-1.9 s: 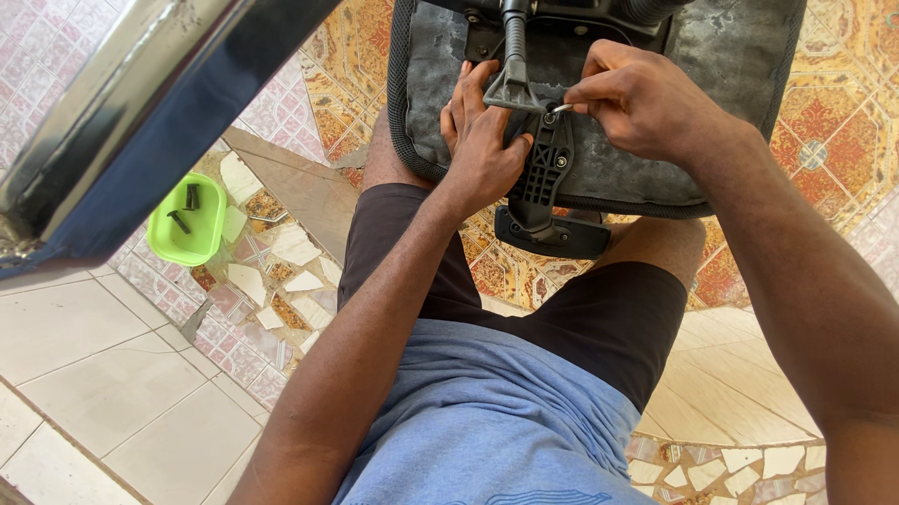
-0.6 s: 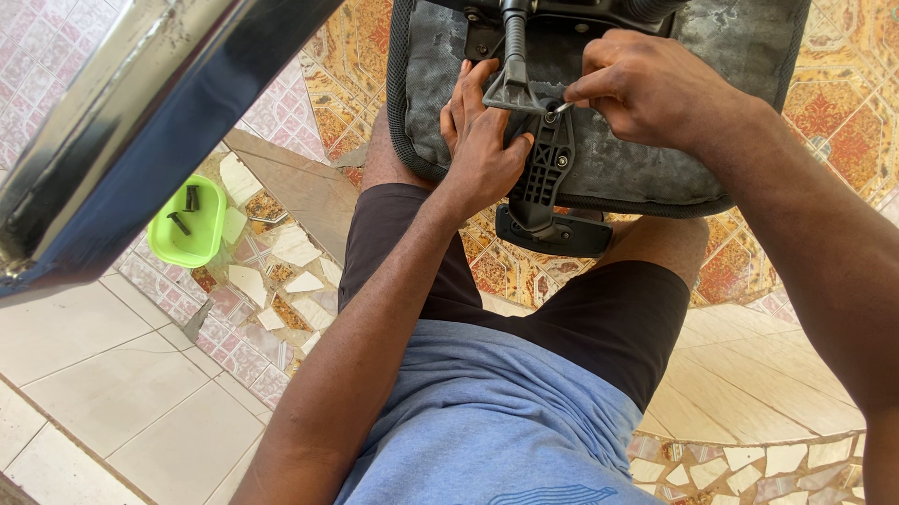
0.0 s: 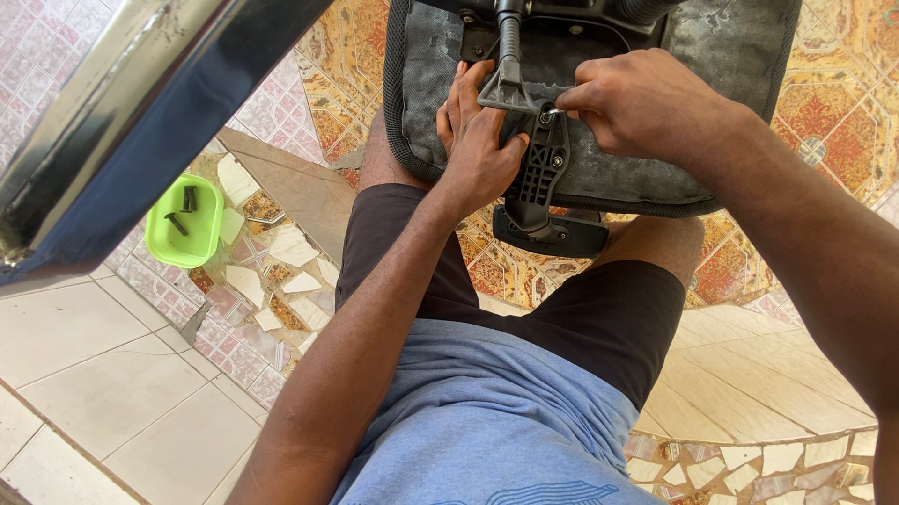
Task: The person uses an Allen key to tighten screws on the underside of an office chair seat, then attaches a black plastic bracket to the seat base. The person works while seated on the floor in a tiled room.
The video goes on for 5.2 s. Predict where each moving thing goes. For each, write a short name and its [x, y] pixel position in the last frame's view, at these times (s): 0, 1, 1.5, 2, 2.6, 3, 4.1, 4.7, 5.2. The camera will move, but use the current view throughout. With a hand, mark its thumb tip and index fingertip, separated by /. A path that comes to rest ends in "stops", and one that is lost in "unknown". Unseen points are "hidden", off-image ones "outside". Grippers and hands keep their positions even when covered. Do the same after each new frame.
silver Allen key: [560, 109] [553, 124] [559, 120] [569, 101] [553, 101] [551, 101] [553, 99] [543, 123] [551, 129]
left hand: [521, 141]/[519, 115] [522, 141]/[520, 104] [523, 142]/[521, 120] [523, 141]/[522, 117] [529, 127]/[520, 117] [529, 124]/[520, 110] [539, 109]/[516, 101] [511, 129]/[517, 100] [510, 134]/[520, 104]
right hand: [577, 115]/[571, 107] [554, 123]/[558, 148] [557, 125]/[559, 137] [579, 102]/[573, 102] [561, 87]/[545, 99] [562, 90]/[544, 95] [554, 100]/[557, 95] [545, 121]/[554, 139] [515, 162]/[563, 136]

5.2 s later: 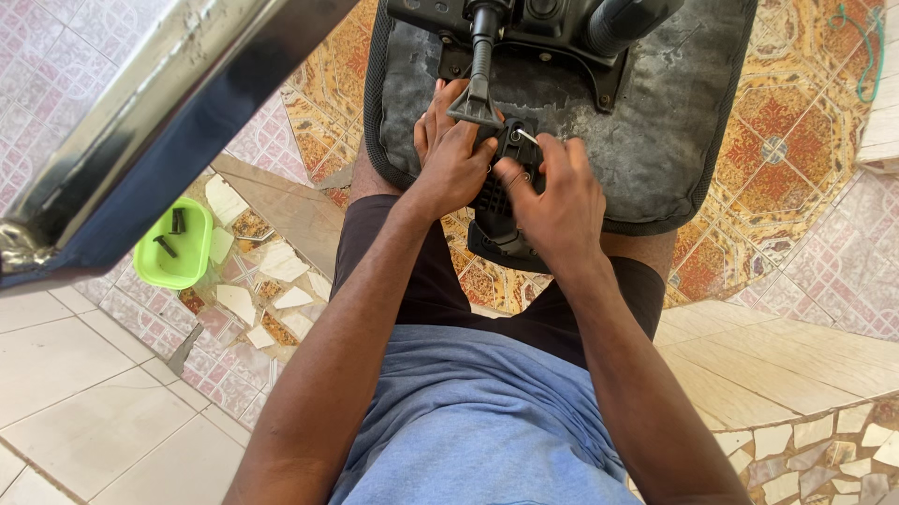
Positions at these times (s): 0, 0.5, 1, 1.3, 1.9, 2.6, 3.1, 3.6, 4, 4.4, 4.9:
silver Allen key: [530, 137] [531, 135] [521, 138] [521, 138] [542, 143] [542, 162] [540, 167] [532, 178] [535, 177] [548, 136] [529, 120]
left hand: [492, 144]/[499, 115] [487, 152]/[499, 109] [489, 152]/[497, 111] [489, 150]/[501, 113] [498, 148]/[498, 118] [522, 165]/[495, 113] [517, 157]/[497, 109] [513, 157]/[492, 110] stops
right hand: [498, 171]/[542, 143] [473, 217]/[552, 127] [466, 197]/[538, 143] [493, 172]/[531, 148] [552, 159]/[549, 162] [553, 165]/[543, 156] [538, 171]/[557, 169] [534, 178]/[549, 199] [539, 182]/[541, 190] [559, 138]/[549, 138] [543, 121]/[530, 125]

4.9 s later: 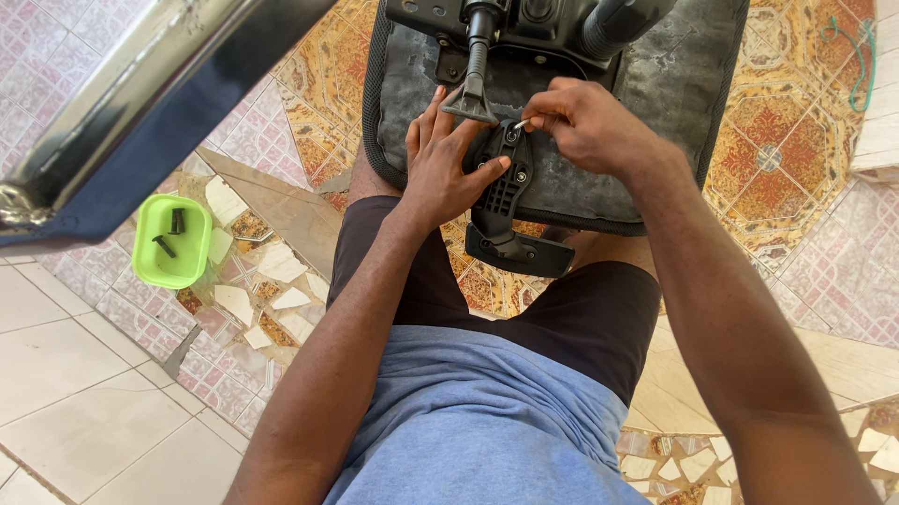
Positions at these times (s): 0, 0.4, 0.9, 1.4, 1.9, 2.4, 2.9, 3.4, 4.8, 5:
silver Allen key: [527, 122] [528, 113] [531, 114] [523, 135] [521, 141] [539, 130] [504, 161] [512, 151] [502, 143] [505, 139]
left hand: [506, 163]/[490, 121] [502, 153]/[489, 120] [503, 141]/[474, 101] [498, 143]/[474, 92] [488, 144]/[475, 94] [478, 161]/[498, 133] [489, 156]/[496, 136] [492, 159]/[495, 136] [485, 159]/[495, 136] [501, 167]/[497, 128]
right hand: [540, 123]/[528, 127] [524, 117]/[524, 114] [520, 126]/[533, 121] [510, 127]/[546, 144] [517, 134]/[531, 163] [540, 136]/[537, 148] [510, 164]/[499, 154] [508, 154]/[512, 154] [493, 147]/[512, 135] [497, 161]/[516, 134]

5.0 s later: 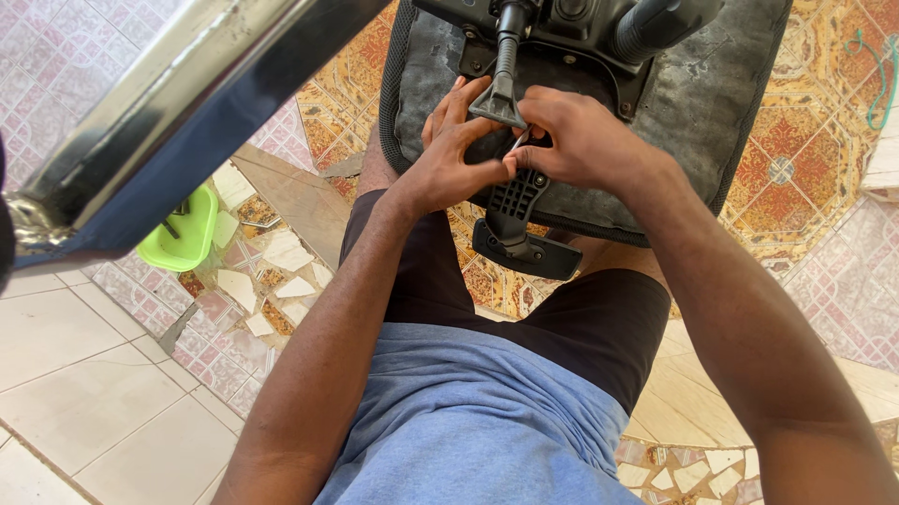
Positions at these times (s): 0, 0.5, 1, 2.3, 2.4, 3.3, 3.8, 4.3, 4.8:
silver Allen key: [517, 143] [517, 151] [526, 161] [673, 244] [663, 268] [644, 275] [623, 281] hidden hidden
black office chair with chrome base: [580, 62] [580, 62] [580, 62] [580, 62] [580, 62] [580, 62] [598, 45] [586, 41] [579, 39]
left hand: [510, 170]/[509, 129] [512, 231]/[516, 132] [510, 230]/[516, 129] [492, 170]/[497, 155] [488, 169]/[494, 154] [449, 151]/[451, 126] [430, 78]/[406, 58] [444, 92]/[420, 105] [484, 141]/[468, 157]
right hand: [507, 165]/[529, 138] [502, 167]/[532, 135] [505, 168]/[538, 163] [653, 258]/[657, 265] [649, 269]/[652, 291] [632, 259]/[608, 260] [648, 232]/[633, 243] [670, 195]/[673, 197] [741, 96]/[734, 107]

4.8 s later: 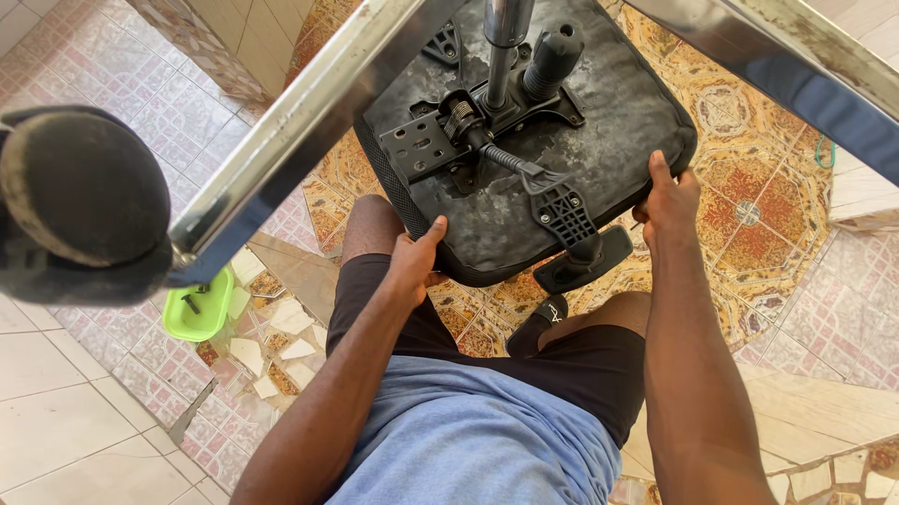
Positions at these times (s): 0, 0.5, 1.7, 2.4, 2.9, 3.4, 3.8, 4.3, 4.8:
black office chair with chrome base: [520, 123] [514, 135] [501, 142] [502, 130] [505, 128] [494, 123] [486, 102] [495, 93] [479, 98]
left hand: [441, 219]/[433, 233] [406, 202]/[381, 201] [55, 121]/[112, 89] [201, 245]/[224, 191] [349, 143]/[324, 134] [375, 175]/[366, 179] [375, 186]/[372, 183] [377, 182]/[375, 189] [348, 290]/[250, 231]
right hand: [655, 153]/[655, 161] [601, 233]/[616, 225] [587, 256]/[619, 213] [666, 188]/[668, 170] [580, 253]/[589, 250] [575, 238]/[601, 208] [590, 192]/[610, 157] [593, 194]/[611, 164] [598, 176]/[599, 195]

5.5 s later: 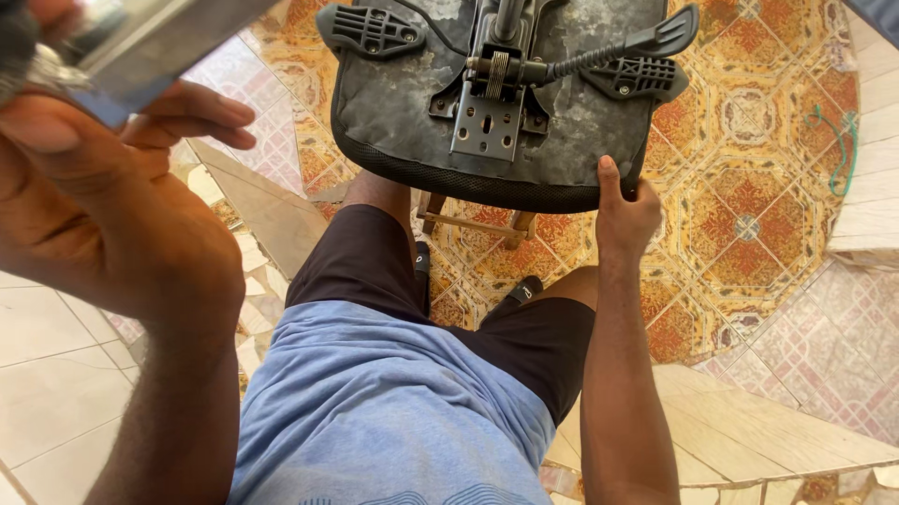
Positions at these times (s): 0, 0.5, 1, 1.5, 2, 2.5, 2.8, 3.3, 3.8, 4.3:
silver Allen key: hidden [462, 214] [243, 245] [188, 221] [200, 231] stops
black office chair with chrome base: [503, 59] [538, 61] stops
left hand: [124, 143]/[149, 78] [314, 207]/[325, 201] [180, 268]/[193, 259] [125, 239]/[132, 234] [115, 228]/[115, 223] [180, 214]/[176, 203] [427, 249]/[433, 241] outside outside outside
right hand: [608, 163]/[616, 189] [474, 198]/[472, 148] [203, 245]/[189, 220] [151, 207]/[159, 212] [140, 204]/[143, 203] [203, 210]/[194, 210] [438, 262]/[427, 243] outside outside outside

